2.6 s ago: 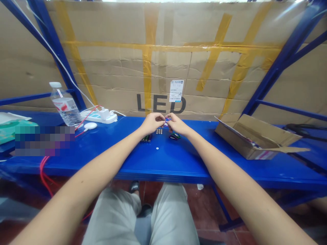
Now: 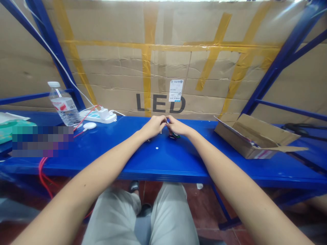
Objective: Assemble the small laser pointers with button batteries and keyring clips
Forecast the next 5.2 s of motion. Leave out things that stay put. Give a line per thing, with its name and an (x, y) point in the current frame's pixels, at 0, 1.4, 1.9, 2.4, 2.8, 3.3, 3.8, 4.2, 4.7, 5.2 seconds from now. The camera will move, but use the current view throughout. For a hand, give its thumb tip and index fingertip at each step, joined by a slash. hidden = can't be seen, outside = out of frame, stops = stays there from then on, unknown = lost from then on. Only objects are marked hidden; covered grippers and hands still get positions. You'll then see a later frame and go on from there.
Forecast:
purple laser pointer tube: (168, 121) (172, 116) (179, 119) (180, 120) (180, 120) (179, 120) (180, 128) (179, 131) stops
left hand: (165, 123)/(167, 123) (153, 116)/(156, 114) (142, 128)/(142, 128) (141, 129)/(143, 131) (143, 130)/(145, 132) (143, 127)/(144, 129) (145, 122)/(147, 124) stops
right hand: (166, 124)/(163, 122) (170, 120)/(170, 117) (178, 122)/(176, 119) (178, 124)/(177, 121) (178, 124)/(177, 121) (178, 123)/(177, 121) (179, 130)/(181, 131) (182, 130)/(177, 130) (183, 132)/(181, 133) (182, 132)/(180, 133)

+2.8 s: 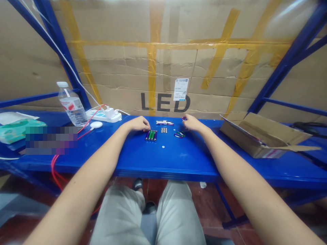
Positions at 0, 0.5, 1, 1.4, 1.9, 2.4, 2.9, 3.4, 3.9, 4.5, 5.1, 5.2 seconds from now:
purple laser pointer tube: (184, 119) (184, 119) (185, 127) (184, 130) (185, 131) (185, 131) (185, 131) hidden hidden hidden hidden hidden
purple battery barrel: (160, 124) (160, 124) (160, 124) (160, 124) (160, 124) (160, 124) (160, 124) (161, 124) (161, 124) (166, 118) stops
left hand: (148, 129)/(150, 131) (148, 126)/(150, 128) (150, 121)/(152, 123) (149, 122)/(151, 123) (148, 122)/(150, 123) (148, 121)/(150, 123) (148, 122)/(150, 123) (161, 123)/(163, 125) (158, 125)/(158, 126) (165, 119)/(167, 116) (167, 119)/(167, 121) (167, 119)/(167, 122)
right hand: (183, 123)/(181, 120) (183, 122)/(181, 120) (184, 129)/(186, 130) (187, 129)/(182, 129) (188, 131)/(185, 132) (187, 131)/(185, 132) (187, 132)/(184, 132) (181, 125)/(175, 125) (175, 125)/(169, 125) (168, 121)/(169, 122) (169, 118)/(173, 121) (170, 119)/(173, 121)

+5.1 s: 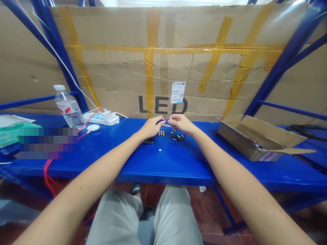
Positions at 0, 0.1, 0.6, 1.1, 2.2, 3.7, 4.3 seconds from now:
purple laser pointer tube: (167, 121) (167, 121) (169, 120) (174, 122) (174, 121) (163, 124) (167, 124)
purple battery barrel: (163, 122) (163, 122) (162, 122) (165, 126) (158, 126) stops
left hand: (164, 122)/(165, 124) (164, 122)/(164, 125) (162, 122)/(164, 124) (161, 127)/(163, 130) (156, 126)/(158, 128) (151, 126)/(158, 126) (152, 128)/(161, 129)
right hand: (166, 121)/(170, 124) (167, 122)/(170, 124) (170, 121)/(170, 123) (174, 121)/(174, 124) (173, 123)/(174, 125) (163, 123)/(165, 127) (166, 122)/(168, 126)

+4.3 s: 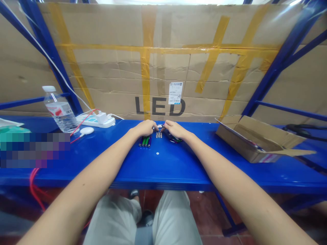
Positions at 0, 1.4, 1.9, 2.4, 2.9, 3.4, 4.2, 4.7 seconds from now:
purple laser pointer tube: (164, 126) (171, 123) (171, 122) (171, 123) (170, 124) (164, 125) stops
purple battery barrel: (155, 128) (132, 134) (136, 139) (138, 141) stops
left hand: (149, 130)/(159, 131) (136, 136)/(131, 136) (136, 139)/(139, 139) (138, 139)/(141, 139) (139, 134)/(140, 134) (163, 125)/(162, 124) (162, 124)/(162, 123) (156, 120)/(156, 119)
right hand: (164, 124)/(165, 128) (170, 121)/(171, 125) (171, 121)/(171, 125) (171, 121)/(171, 126) (169, 121)/(170, 126) (161, 123)/(165, 127) (164, 122)/(165, 122) (166, 124)/(164, 124)

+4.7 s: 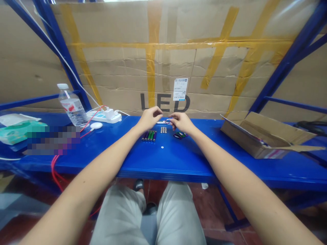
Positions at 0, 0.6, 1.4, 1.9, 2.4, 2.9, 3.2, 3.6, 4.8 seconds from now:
purple laser pointer tube: (169, 120) (185, 124) (188, 126) (188, 126) (190, 127) (190, 131) (188, 132) (188, 132) hidden
left hand: (161, 116)/(161, 115) (145, 127)/(146, 126) (145, 129)/(147, 131) (145, 128)/(146, 129) (143, 123)/(143, 123) (142, 124)/(143, 124) (143, 124)/(143, 124) (143, 125)/(144, 125) (156, 125)/(155, 126)
right hand: (171, 120)/(169, 119) (187, 123)/(186, 123) (189, 125)/(192, 123) (189, 126)/(192, 124) (193, 129)/(190, 129) (193, 132)/(190, 132) (192, 133)/(190, 133) (191, 133)/(190, 133) (180, 124)/(177, 125)

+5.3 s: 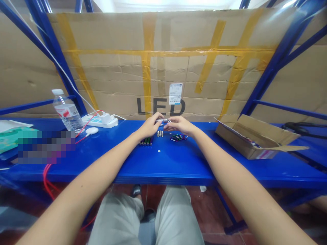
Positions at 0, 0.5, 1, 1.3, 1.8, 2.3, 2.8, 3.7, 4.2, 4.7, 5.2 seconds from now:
metallic laser pointer tube: (166, 120) (167, 124) (168, 124) (166, 124) (165, 123) (165, 123) (168, 121) (174, 123) stops
metallic battery barrel: (161, 120) (163, 123) hidden hidden hidden (162, 124) (160, 124) (162, 125) (161, 125) (165, 129) (167, 131)
left hand: (161, 121)/(164, 119) (163, 123)/(163, 125) (164, 126)/(165, 126) (164, 126)/(165, 128) (164, 126)/(163, 130) (165, 122)/(162, 129) (161, 122)/(162, 123) (159, 127)/(161, 129) (158, 125)/(160, 126) (166, 133)/(169, 134) (168, 136)/(170, 137)
right hand: (166, 124)/(165, 123) (166, 127)/(168, 126) (168, 129)/(169, 129) (167, 129)/(170, 130) (167, 127)/(170, 130) (168, 124)/(163, 126) (170, 121)/(165, 123) (174, 123)/(172, 127) stops

